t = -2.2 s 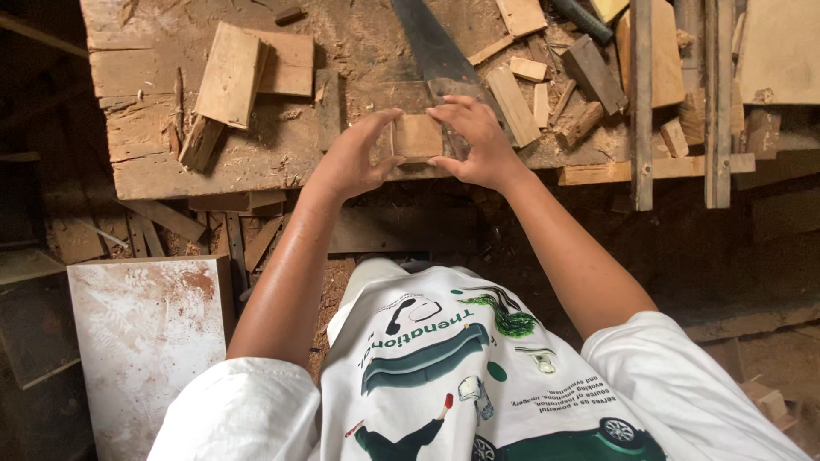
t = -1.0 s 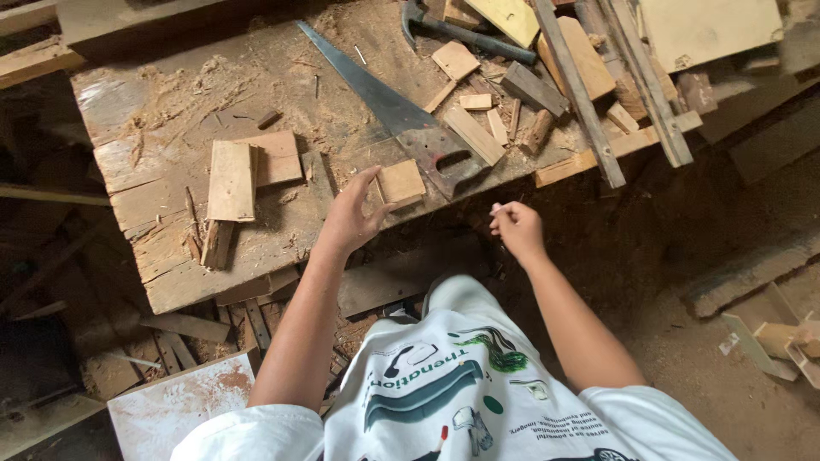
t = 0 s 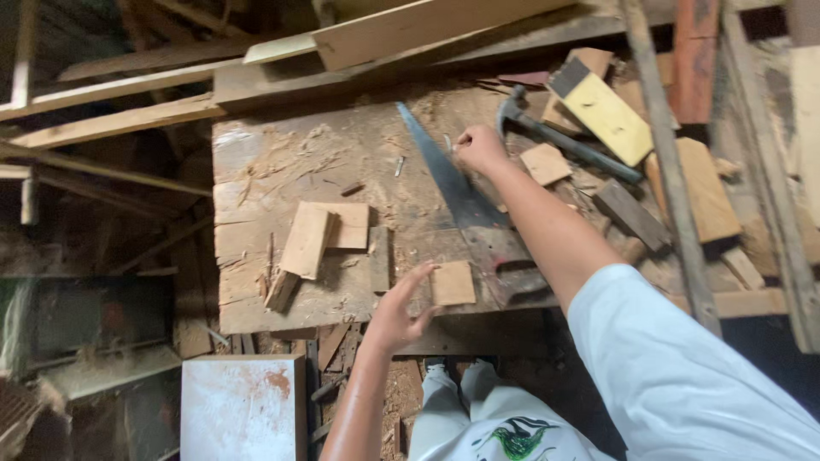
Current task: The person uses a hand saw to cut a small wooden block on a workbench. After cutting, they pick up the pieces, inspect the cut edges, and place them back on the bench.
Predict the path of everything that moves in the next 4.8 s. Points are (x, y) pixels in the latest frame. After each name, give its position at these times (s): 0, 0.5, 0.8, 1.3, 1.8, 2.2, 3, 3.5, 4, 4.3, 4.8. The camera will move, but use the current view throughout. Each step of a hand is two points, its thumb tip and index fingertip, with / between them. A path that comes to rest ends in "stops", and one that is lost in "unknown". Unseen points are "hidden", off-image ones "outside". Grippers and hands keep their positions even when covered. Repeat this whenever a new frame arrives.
small metal nail: (448, 142) (462, 154) (471, 160) (433, 257) (431, 268) (426, 267) (423, 269) (431, 264) (438, 259) (444, 260) (449, 259)
left hand: (436, 309)/(430, 262) (442, 311)/(436, 264) (441, 308)/(435, 262) (435, 299)/(431, 256) (435, 296)/(429, 254) (433, 295)/(427, 253) (431, 275)/(426, 251) (428, 265)/(424, 256) (432, 263)/(427, 257) (439, 276)/(428, 267) (430, 296)/(428, 258)
right hand: (454, 148)/(461, 145) (459, 144)/(457, 145) (476, 157)/(474, 160) (440, 255)/(444, 249) (439, 259)/(443, 253) (436, 259)/(440, 255) (433, 261)/(434, 257) (431, 260)/(433, 254) (446, 253)/(443, 251) (454, 248)/(455, 247) (455, 252)/(453, 251)

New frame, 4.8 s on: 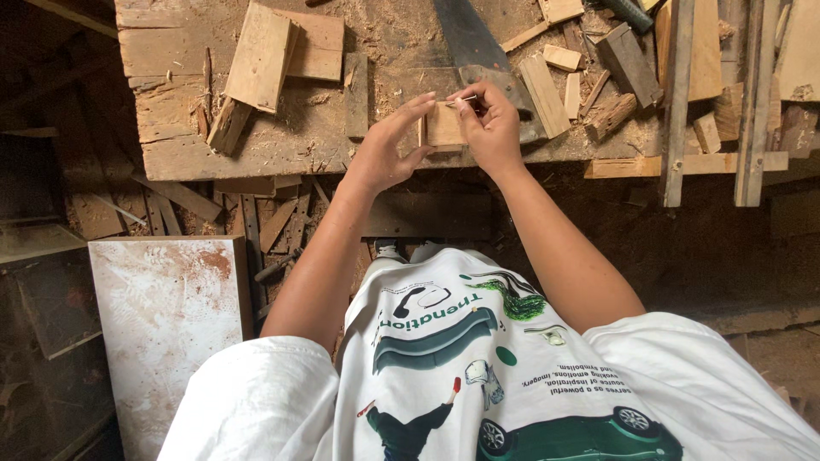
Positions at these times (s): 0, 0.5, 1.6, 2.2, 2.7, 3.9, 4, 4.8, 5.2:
small metal nail: (463, 99) (465, 99) (456, 97) (443, 90) (440, 91) (442, 89) (443, 90) hidden hidden
left hand: (429, 153)/(434, 103) (430, 152)/(437, 94) (429, 147)/(420, 63) (429, 149)/(414, 60) (430, 148)/(415, 62) (440, 109)/(426, 87) stops
right hand: (458, 102)/(458, 100) (460, 104)/(460, 103) (451, 104)/(456, 98) (440, 96)/(445, 91) stops

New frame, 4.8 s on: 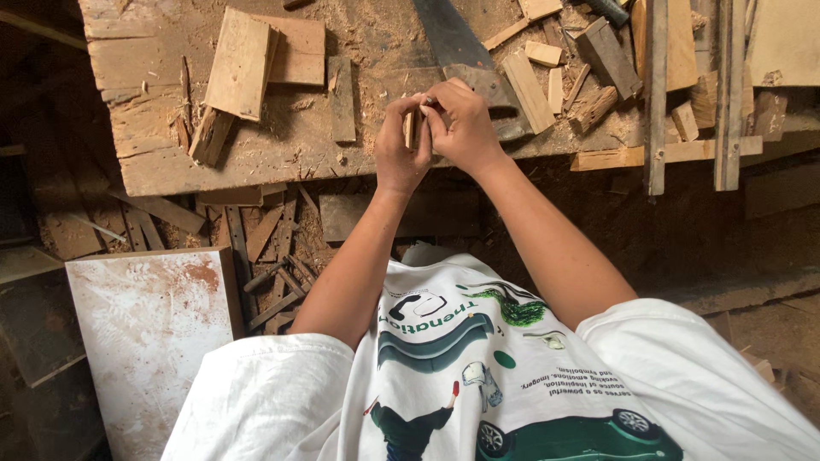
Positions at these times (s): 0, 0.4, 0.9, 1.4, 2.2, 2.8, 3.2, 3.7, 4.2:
right hand: (426, 108)/(426, 100) (427, 107)/(428, 102) (429, 105)/(431, 100) (429, 106)/(429, 100) (448, 104)/(451, 101) (432, 105)/(433, 97) (434, 102)/(434, 95) (438, 100)/(440, 97) (432, 105)/(433, 99)

